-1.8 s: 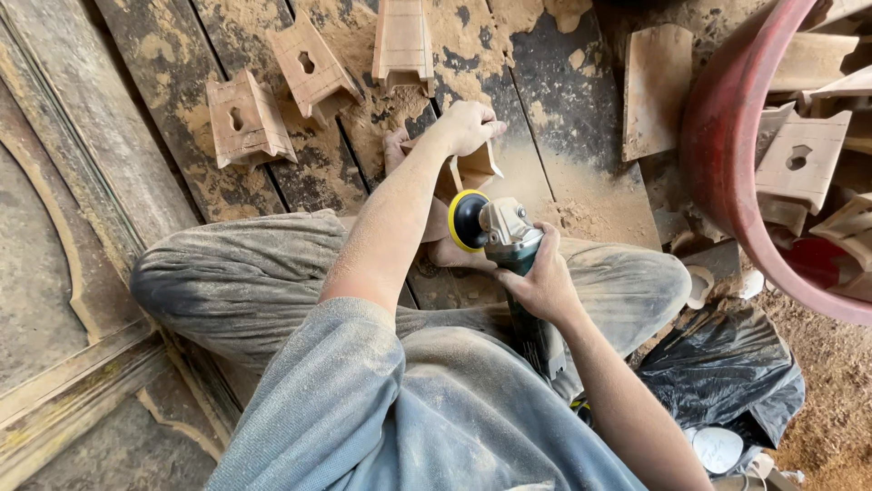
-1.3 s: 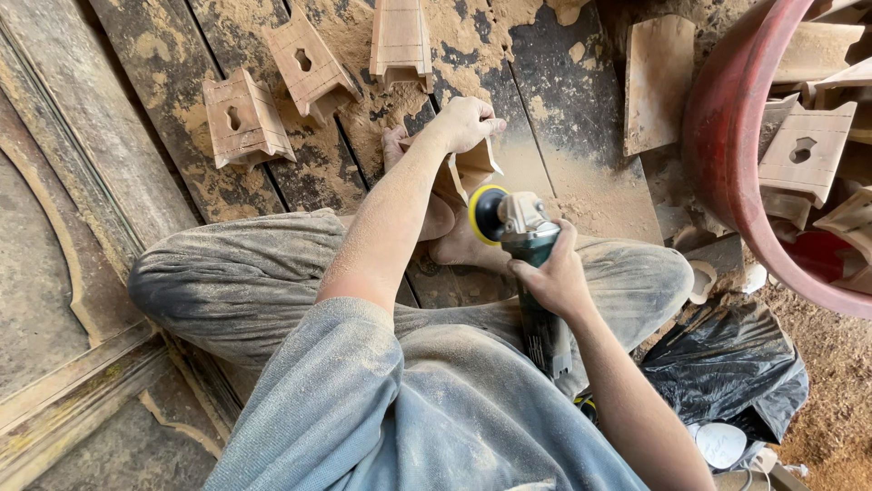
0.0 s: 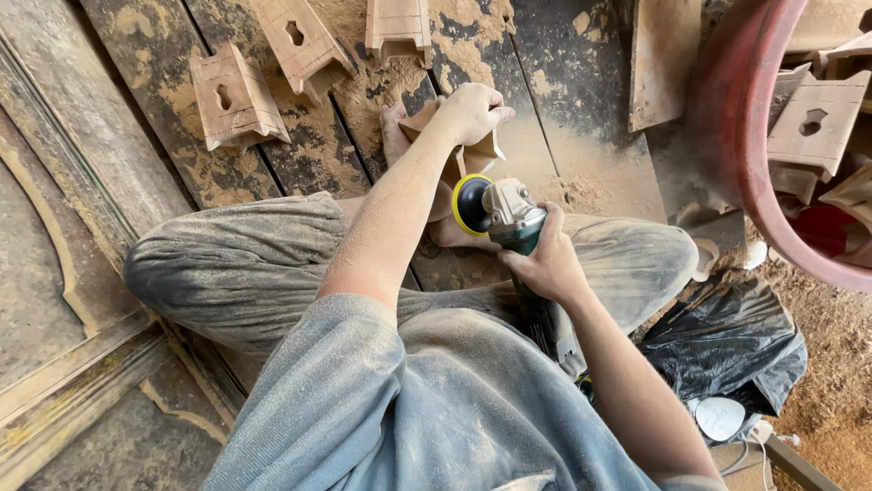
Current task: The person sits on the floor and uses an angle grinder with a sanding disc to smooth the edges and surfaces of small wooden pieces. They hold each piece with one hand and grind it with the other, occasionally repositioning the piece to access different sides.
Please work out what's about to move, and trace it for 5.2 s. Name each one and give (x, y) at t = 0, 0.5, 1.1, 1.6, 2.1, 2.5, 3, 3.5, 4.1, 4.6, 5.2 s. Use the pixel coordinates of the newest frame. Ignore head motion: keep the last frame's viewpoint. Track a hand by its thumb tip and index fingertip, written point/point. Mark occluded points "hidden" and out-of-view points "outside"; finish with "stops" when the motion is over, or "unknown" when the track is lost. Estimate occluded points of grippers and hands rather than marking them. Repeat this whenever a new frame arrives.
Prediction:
green angle grinder with yellow sanding disc: (523, 240) (529, 236) (590, 252) (591, 263) (599, 273) (588, 265) (556, 239) (539, 222) (524, 217) (525, 224) (533, 194)
hollow tapered wooden piece with keyhole: (470, 147) (470, 144) (471, 135) (445, 163) (456, 157) (457, 141) (445, 145) (433, 146) (440, 140) (442, 147) (444, 155)
left hand: (515, 111)/(490, 124) (507, 110)/(500, 121) (464, 110)/(471, 105) (447, 99)/(419, 114) (462, 144)/(414, 128) (441, 177)/(436, 103) (449, 182)/(431, 112) (441, 180)/(423, 118) (441, 172)/(429, 116) (444, 177)/(429, 120) (440, 181)/(430, 128)
right hand: (505, 253)/(540, 211) (506, 248)/(545, 204) (566, 253)/(602, 223) (564, 272)/(598, 238) (575, 281)/(608, 248) (561, 275)/(599, 237) (534, 250)/(581, 200) (519, 236)/(560, 183) (502, 227)/(539, 174) (502, 238)/(540, 184) (513, 208)/(555, 159)

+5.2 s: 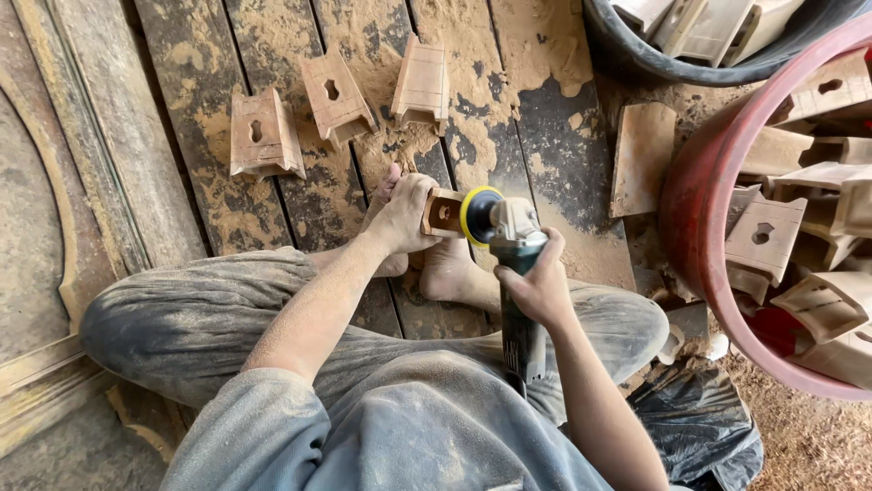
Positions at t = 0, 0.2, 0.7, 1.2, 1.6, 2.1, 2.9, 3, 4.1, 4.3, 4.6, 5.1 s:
green angle grinder with yellow sanding disc: (519, 259) (508, 257) (533, 257) (563, 282) (592, 316) (593, 318) (526, 295) (509, 290) (506, 293) (532, 281) (504, 269) (533, 264)
hollow tapered wooden piece with keyhole: (444, 213) (437, 212) (443, 213) (439, 203) (462, 230) (438, 234) (442, 215) (440, 213) (442, 216) (444, 221) (431, 220) (445, 222)
left hand: (437, 235)/(435, 188) (436, 235)/(436, 189) (433, 238)/(435, 188) (436, 227)/(424, 180) (466, 227)/(464, 211) (448, 235)/(444, 198) (437, 246)/(428, 193) (435, 243)/(426, 192) (436, 244)/(428, 192) (435, 248)/(428, 193) (451, 247)/(443, 192) (442, 249)/(437, 196)
right hand: (500, 269)/(541, 232) (489, 265)/(528, 228) (515, 263)/(559, 232) (541, 286)/(588, 255) (573, 314)/(626, 294) (576, 316)/(626, 295) (505, 306)/(542, 264) (489, 302)/(525, 258) (491, 306)/(526, 263) (513, 289)/(553, 255) (485, 277)/(522, 236) (514, 270)/(557, 239)

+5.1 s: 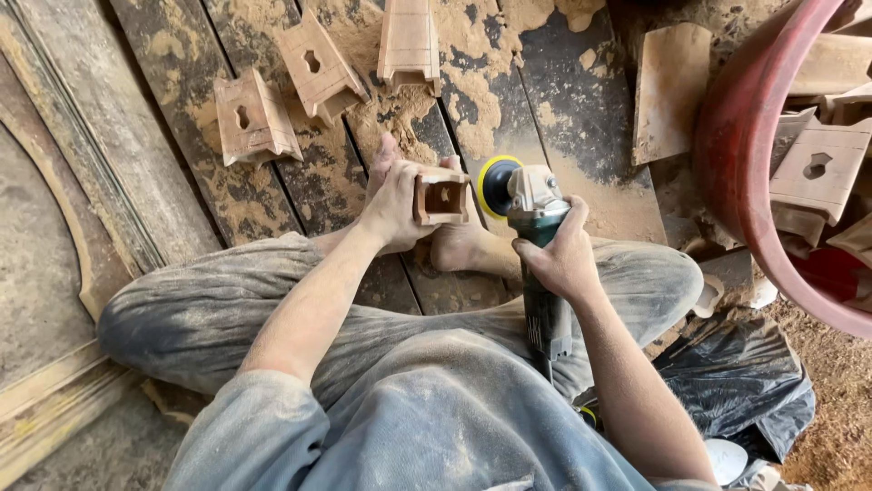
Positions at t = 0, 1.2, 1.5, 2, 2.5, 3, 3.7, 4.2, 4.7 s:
green angle grinder with yellow sanding disc: (540, 232) (573, 256) (568, 256) (588, 265) (590, 271) (556, 266) (525, 255) stops
hollow tapered wooden piece with keyhole: (441, 198) (215, 116) (200, 120) stops
hollow tapered wooden piece with keyhole: (319, 67) (319, 67) (319, 67) (338, 103) (424, 183) (437, 192) (446, 183) stops
left hand: (443, 225)/(429, 170) (232, 94)/(143, 68) (303, 76)/(248, 18) (308, 78)/(324, 72) (423, 165)/(465, 135) (464, 181)/(480, 162) (484, 149)/(479, 154) stops
right hand: (520, 241)/(564, 201) (551, 263)/(601, 227) (547, 266)/(594, 228) (572, 278)/(602, 245) (573, 281)/(606, 250) (533, 269)/(580, 231) (505, 263)/(542, 218) stops

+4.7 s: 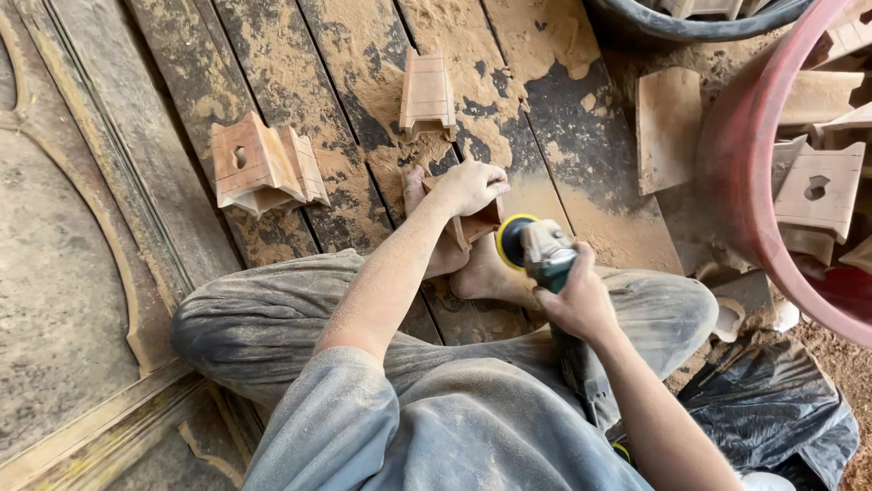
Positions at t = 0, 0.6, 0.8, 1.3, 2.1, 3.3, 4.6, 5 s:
green angle grinder with yellow sanding disc: (556, 280) (551, 279) (562, 275) (560, 280) (563, 279) (544, 293) (557, 296) (540, 295)
hollow tapered wooden piece with keyhole: (470, 218) (472, 220) (471, 223) (474, 225) (473, 226) (482, 208) (484, 214) (487, 214)
right hand: (537, 290)/(572, 249) (532, 291)/(568, 251) (547, 285)/(583, 250) (541, 291)/(577, 253) (545, 291)/(580, 254) (525, 305)/(559, 263) (540, 308)/(577, 271) (524, 308)/(558, 268)

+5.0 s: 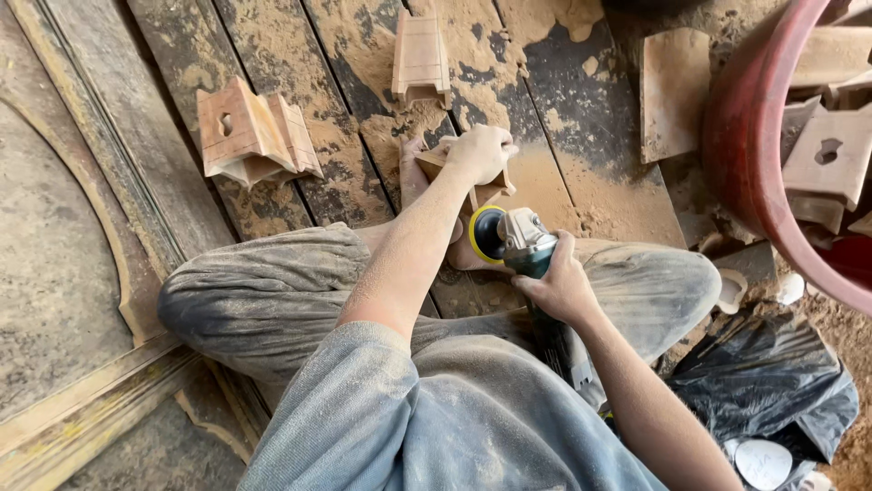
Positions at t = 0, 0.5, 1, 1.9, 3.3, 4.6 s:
green angle grinder with yellow sanding disc: (534, 265) (539, 265) (537, 260) (560, 271) (554, 252) (538, 252)
hollow tapered wooden piece with keyhole: (481, 183) (483, 186) (479, 183) (444, 192) (461, 193) (459, 197)
left hand: (514, 149)/(512, 156) (513, 150)/(510, 157) (512, 148)/(509, 155) (475, 156)/(481, 152) (494, 153)/(489, 166) (502, 159)/(494, 170)
right hand: (517, 277)/(553, 237) (521, 275)/(555, 236) (518, 271)/(554, 234) (540, 282)/(582, 244) (536, 262)/(575, 225) (523, 264)/(559, 223)

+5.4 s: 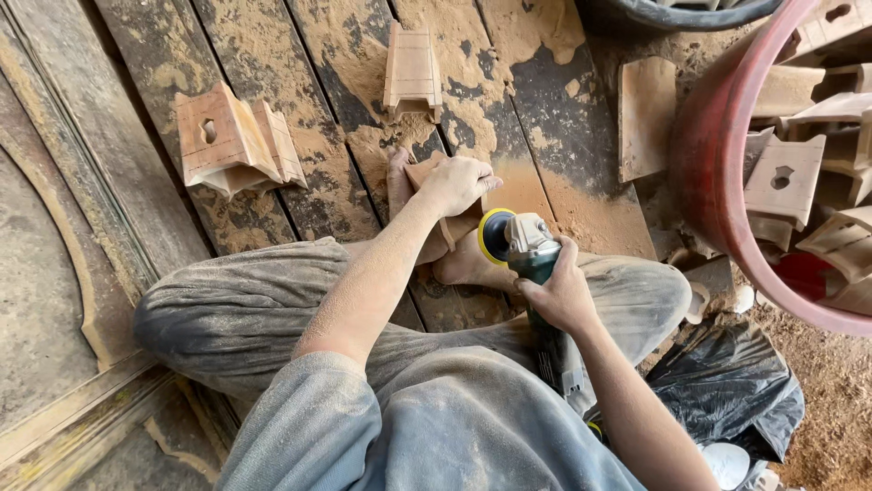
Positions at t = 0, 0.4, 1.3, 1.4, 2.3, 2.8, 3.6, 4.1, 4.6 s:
green angle grinder with yellow sanding disc: (538, 267) (566, 286) (523, 278) (526, 277) (524, 275) (535, 278) (524, 275) stops
hollow tapered wooden piece with keyhole: (455, 214) (454, 204) (463, 191) (465, 191) (469, 189) (466, 195) (469, 188) stops
left hand: (499, 178)/(482, 190) (490, 165)/(477, 177) (501, 152)/(485, 166) (503, 151)/(485, 166) (507, 151)/(488, 166) (504, 150)/(482, 163) (506, 149)/(485, 163) (507, 152)/(493, 164) (508, 152)/(491, 166)
right hand: (518, 281)/(555, 241) (545, 293)/(590, 259) (505, 292)/(537, 246) (507, 289)/(539, 246) (506, 286)/(541, 246) (515, 289)/(555, 251) (505, 288)/(540, 247) stops

